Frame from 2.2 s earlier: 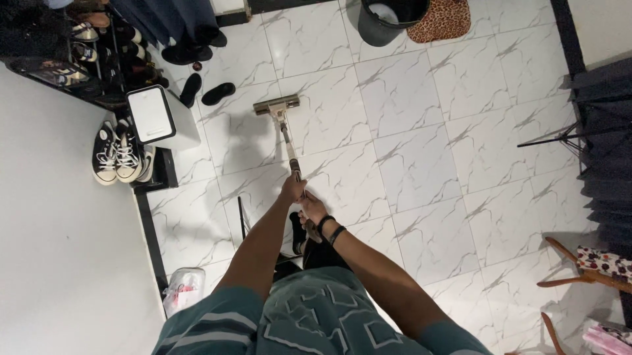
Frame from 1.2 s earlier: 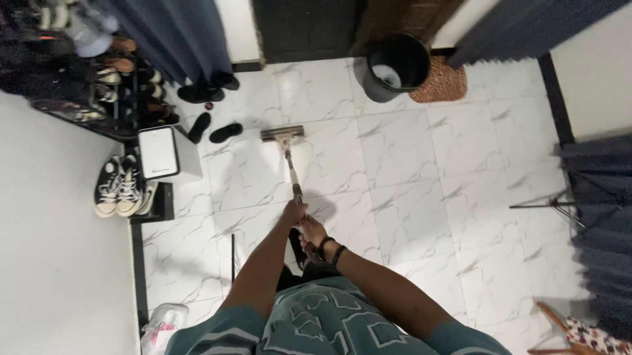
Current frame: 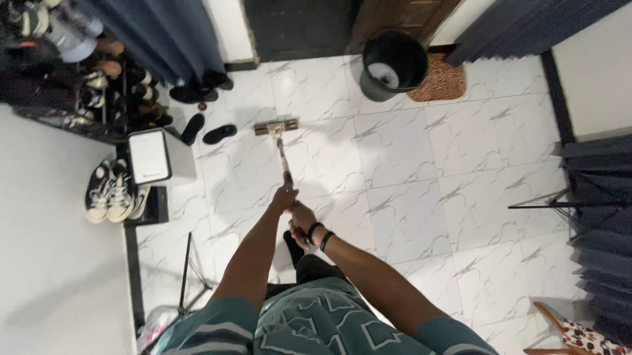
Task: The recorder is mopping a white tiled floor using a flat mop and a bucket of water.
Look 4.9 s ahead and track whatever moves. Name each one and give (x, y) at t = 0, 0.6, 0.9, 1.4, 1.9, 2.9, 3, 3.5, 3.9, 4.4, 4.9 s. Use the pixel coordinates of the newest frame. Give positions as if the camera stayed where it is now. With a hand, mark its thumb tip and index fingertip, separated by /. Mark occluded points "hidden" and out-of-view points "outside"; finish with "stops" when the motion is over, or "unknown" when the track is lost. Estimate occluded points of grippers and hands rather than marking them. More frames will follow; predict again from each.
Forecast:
beige flat mop: (284, 164) (280, 165) (280, 168) (280, 170) (272, 149) (290, 158) (293, 168) (296, 163) (290, 138) (282, 104) (287, 121)
left hand: (298, 191)/(288, 183) (296, 190)/(288, 186) (296, 194)/(287, 186) (296, 198)/(284, 187) (288, 176)/(281, 165) (307, 187)/(294, 176) (309, 194)/(294, 183) (309, 188)/(298, 178) (303, 168)/(295, 160) (297, 138)/(287, 131) (300, 153)/(290, 144)
right hand: (288, 209)/(283, 209) (285, 207)/(281, 209) (283, 213)/(280, 212) (283, 215)/(279, 214) (275, 198)/(274, 182) (295, 204)/(291, 204) (298, 211)/(293, 213) (300, 206)/(296, 207) (292, 176)/(288, 178) (281, 138)/(278, 140) (287, 158)/(287, 157)

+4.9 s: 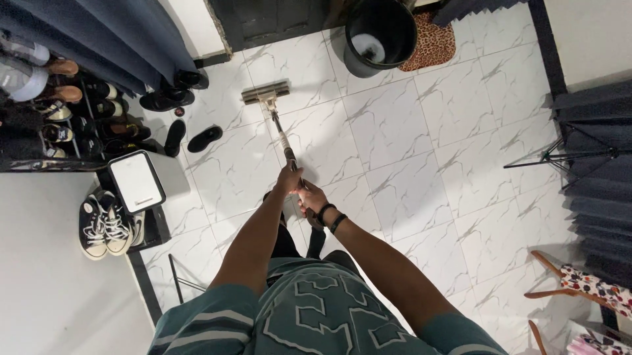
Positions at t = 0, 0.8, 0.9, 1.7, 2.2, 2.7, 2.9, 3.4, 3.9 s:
beige flat mop: (284, 141) (309, 166) (306, 160) (281, 98) (298, 113) (324, 128) (318, 119) (313, 76) (306, 75)
left hand: (303, 169)/(289, 158) (324, 192)/(309, 180) (322, 184)/(309, 174) (297, 132)/(288, 127) (314, 144)/(301, 134) (332, 160)/(320, 149) (325, 151)/(315, 139) (315, 112)/(308, 104) (309, 111)/(301, 97)
right hand: (295, 188)/(293, 184) (321, 219)/(315, 217) (318, 208)/(313, 205) (286, 142)/(282, 145) (310, 152)/(306, 152) (331, 170)/(324, 169) (323, 160)/(317, 159) (309, 110)/(305, 110) (300, 111)/(303, 112)

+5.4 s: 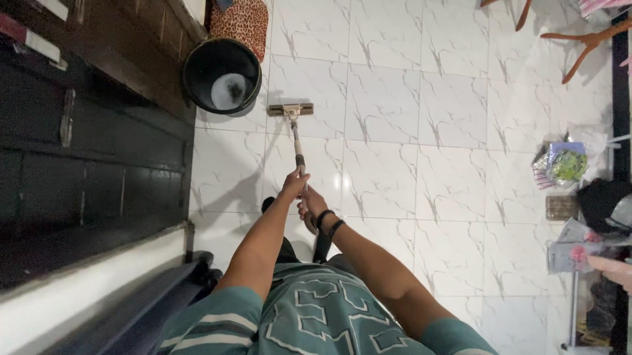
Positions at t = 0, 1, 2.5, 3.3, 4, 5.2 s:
beige flat mop: (297, 146) (304, 166) (294, 124) (308, 146) (312, 161) (306, 174)
left hand: (311, 174)/(303, 166) (307, 195)/(300, 181) (306, 157)/(304, 162) (317, 178)/(313, 180) (319, 189)/(311, 175) (313, 200)/(303, 185)
right hand: (303, 189)/(297, 192) (297, 206)/(295, 204) (295, 164)/(293, 170) (302, 199)/(304, 201) (311, 203)/(307, 207) (305, 226)/(308, 217)

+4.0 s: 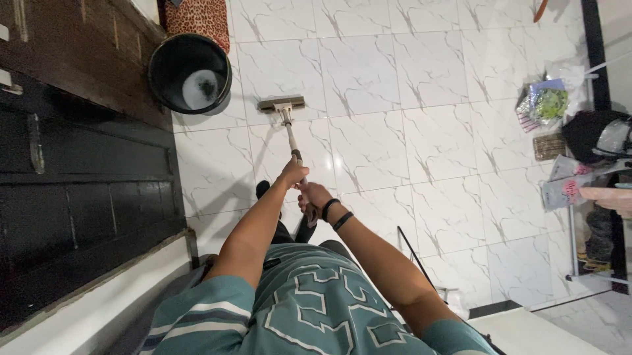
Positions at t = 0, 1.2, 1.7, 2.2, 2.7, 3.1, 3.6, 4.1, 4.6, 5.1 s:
beige flat mop: (293, 142) (291, 157) (276, 114) (274, 102) (280, 110) (276, 94) (260, 37) (258, 39) (266, 55) (265, 33)
left hand: (307, 169)/(296, 157) (302, 181)/(290, 168) (293, 152)/(280, 135) (290, 137)/(281, 125) (293, 143)/(287, 134) (287, 130)/(277, 118) (274, 80)/(266, 71) (271, 78)/(265, 72) (281, 93)/(273, 87) (278, 78)/(269, 66)
right hand: (300, 184)/(297, 188) (298, 207)/(300, 198) (279, 163)/(277, 160) (278, 149)/(276, 149) (284, 157)/(280, 158) (280, 139)/(277, 137) (261, 77)/(257, 81) (255, 76)/(254, 77) (268, 93)/(267, 97) (263, 67)/(263, 70)

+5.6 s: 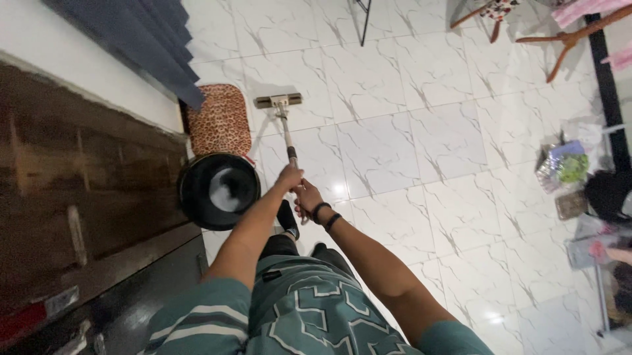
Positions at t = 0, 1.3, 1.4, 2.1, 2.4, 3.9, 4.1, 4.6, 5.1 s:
beige flat mop: (288, 139) (292, 119) (290, 116) (271, 55) (271, 65) outside outside outside (263, 2)
left hand: (303, 169)/(293, 156) (307, 153)/(294, 141) (305, 149)/(292, 136) (286, 95)/(274, 85) (287, 105)/(275, 94) (271, 39)/(260, 31) (264, 23)/(254, 17) (272, 35)/(261, 29) (280, 46)/(267, 39)
right hand: (295, 185)/(292, 188) (302, 164)/(299, 163) (299, 159)/(296, 159) (275, 90)/(272, 92) (276, 102)/(273, 107) (256, 22)/(253, 26) (249, 10)/(246, 16) (256, 21)/(255, 26) (269, 31)/(266, 36)

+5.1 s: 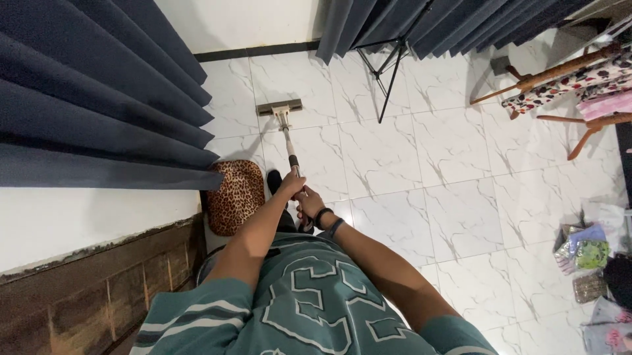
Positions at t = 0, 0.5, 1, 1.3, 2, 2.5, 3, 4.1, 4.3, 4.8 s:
beige flat mop: (290, 148) (278, 101) (271, 61) (276, 60) (275, 98) (268, 72) (269, 86) (259, 58) (260, 69) (270, 110)
left hand: (304, 178)/(292, 165) (293, 138)/(283, 127) (285, 102)/(276, 91) (292, 98)/(281, 88) (293, 133)/(282, 123) (286, 107)/(277, 100) (285, 120)/(275, 112) (277, 96)/(268, 89) (278, 105)/(267, 97) (286, 146)/(275, 134)
right hand: (296, 194)/(293, 194) (284, 144)/(281, 144) (275, 102)/(276, 100) (283, 95)/(280, 97) (281, 135)/(280, 136) (272, 109)/(270, 112) (271, 121)/(269, 125) (260, 93)/(258, 96) (261, 104)/(260, 108) (271, 152)/(271, 153)

